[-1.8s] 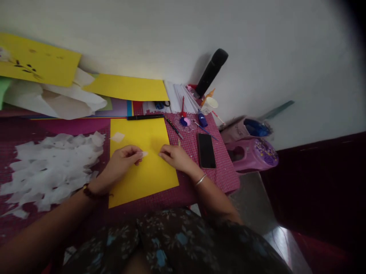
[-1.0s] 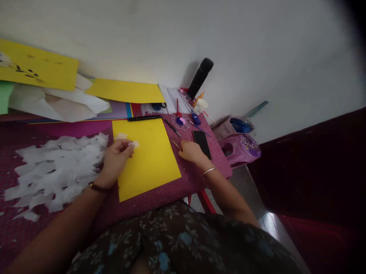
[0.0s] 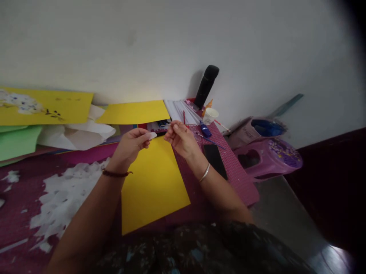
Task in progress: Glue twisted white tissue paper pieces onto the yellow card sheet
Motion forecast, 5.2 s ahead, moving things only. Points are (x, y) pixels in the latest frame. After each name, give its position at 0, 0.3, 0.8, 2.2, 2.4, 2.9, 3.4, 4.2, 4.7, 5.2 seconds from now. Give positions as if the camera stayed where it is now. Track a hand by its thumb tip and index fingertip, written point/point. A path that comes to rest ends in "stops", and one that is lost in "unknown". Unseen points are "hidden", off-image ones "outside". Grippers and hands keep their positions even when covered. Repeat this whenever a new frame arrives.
flat wooden stick: (173, 128) (163, 129) (163, 135) (170, 141) (171, 140) (168, 142) (165, 140) (179, 124) (173, 129) (169, 131)
white tissue paper piece: (152, 135) (156, 134) (156, 137) (155, 138) (155, 139) (156, 139) (157, 138) (153, 138) (155, 145) (156, 144)
left hand: (154, 135)/(149, 136) (157, 135)/(154, 136) (155, 137)/(152, 137) (154, 136)/(151, 137) (154, 137)/(151, 137) (157, 138)/(155, 135) (159, 141)/(156, 137) (153, 137)/(150, 140) (155, 146)/(152, 148) (157, 145)/(155, 146)
right hand: (170, 125)/(172, 125) (156, 132)/(162, 133) (159, 139)/(163, 137) (160, 139)/(156, 137) (163, 138)/(157, 135) (157, 141)/(155, 141) (160, 138)/(158, 140) (170, 123)/(170, 126) (166, 126)/(163, 131) (163, 129)/(162, 133)

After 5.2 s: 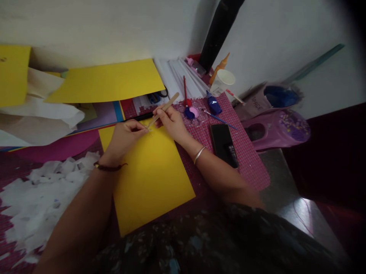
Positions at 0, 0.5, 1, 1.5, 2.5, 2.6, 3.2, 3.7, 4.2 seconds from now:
white tissue paper piece: hidden hidden hidden hidden (109, 155) (109, 155) (114, 153) (130, 134) (149, 132)
left hand: (149, 130)/(146, 132) (149, 131)/(146, 134) (148, 132)/(146, 134) (145, 130)/(144, 133) (78, 113)/(79, 107) (61, 132)/(61, 132) (110, 153)/(110, 145) (130, 134)/(123, 136) (146, 129)/(144, 132)
right hand: (154, 107)/(154, 113) (151, 111)/(151, 116) (151, 110)/(151, 115) (150, 113)/(150, 119) (162, 104)/(163, 112) (162, 104)/(162, 112) (161, 105)/(162, 113) (157, 105)/(160, 115) (156, 106)/(158, 114)

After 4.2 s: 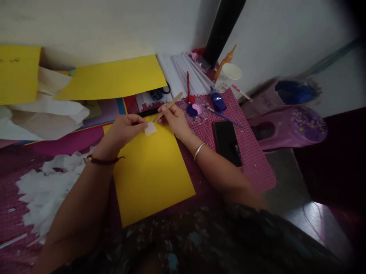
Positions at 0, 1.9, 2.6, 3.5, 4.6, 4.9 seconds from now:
flat wooden stick: (168, 107) (172, 109) (172, 108) (163, 111) (155, 116) (150, 117)
white tissue paper piece: hidden hidden (110, 136) (131, 127) (148, 127) (149, 128)
left hand: (148, 126)/(146, 129) (104, 132)/(104, 132) (112, 133)/(108, 137) (127, 124)/(129, 125) (149, 127)/(146, 128) (146, 125)/(145, 124)
right hand: (158, 102)/(160, 110) (165, 102)/(166, 110) (166, 100)/(164, 108) (153, 111)/(154, 117) (144, 120)/(145, 124) (141, 123)/(141, 124)

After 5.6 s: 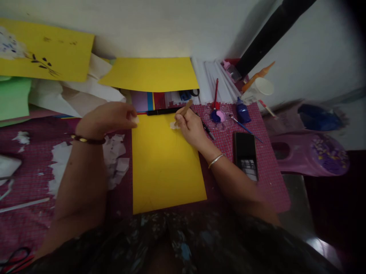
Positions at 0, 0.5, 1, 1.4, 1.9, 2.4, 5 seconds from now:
flat wooden stick: (184, 111) (199, 110) (198, 110) (195, 110) (201, 109) (196, 113) (203, 126)
white tissue paper piece: (136, 121) (146, 125) (159, 129) (169, 132) (181, 129) (181, 128) (177, 125)
right hand: (176, 115)/(174, 118) (196, 101)/(192, 110) (192, 107)/(191, 113) (187, 106)/(186, 112) (194, 102)/(191, 109) (189, 109)/(189, 114) (200, 117)/(198, 124)

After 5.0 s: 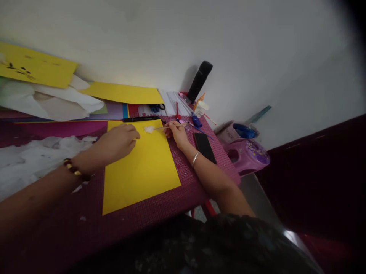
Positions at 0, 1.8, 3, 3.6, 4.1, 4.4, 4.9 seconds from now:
flat wooden stick: (170, 127) (171, 129) (174, 127) (162, 137) (170, 128) stops
white tissue paper piece: hidden hidden (116, 133) (148, 145) (135, 129) (148, 134) (149, 133)
right hand: (167, 120)/(166, 127) (165, 124)/(164, 129) (169, 121)/(166, 127) (154, 141)/(157, 139) (167, 121)/(161, 131) (171, 119)/(165, 127) (166, 123)/(161, 131)

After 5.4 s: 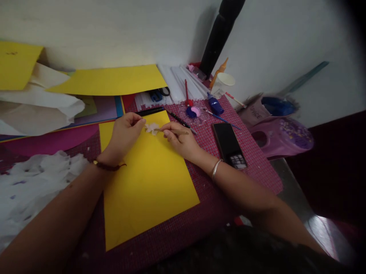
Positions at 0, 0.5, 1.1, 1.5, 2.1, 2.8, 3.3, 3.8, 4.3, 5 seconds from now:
flat wooden stick: (172, 131) (173, 130) (176, 130) (175, 130) (177, 128) (175, 126) (174, 131) (160, 138) (180, 126) (179, 126)
white tissue paper piece: hidden hidden hidden (82, 169) (125, 127) (148, 136) (151, 131) stops
left hand: (146, 121)/(144, 125) (145, 125)/(144, 127) (81, 145)/(79, 150) (83, 168)/(84, 167) (128, 126)/(118, 127) (149, 134)/(147, 133) (150, 130)/(147, 128) (143, 126)/(142, 126) (101, 130)/(100, 131) (82, 146)/(70, 150)
right hand: (162, 131)/(159, 134) (163, 131)/(159, 133) (168, 123)/(166, 132) (166, 124)/(166, 133) (167, 123)/(166, 131) (167, 121)/(166, 125) (165, 127)/(164, 133) (157, 145)/(153, 146) (176, 120)/(173, 127) (174, 117)/(172, 127)

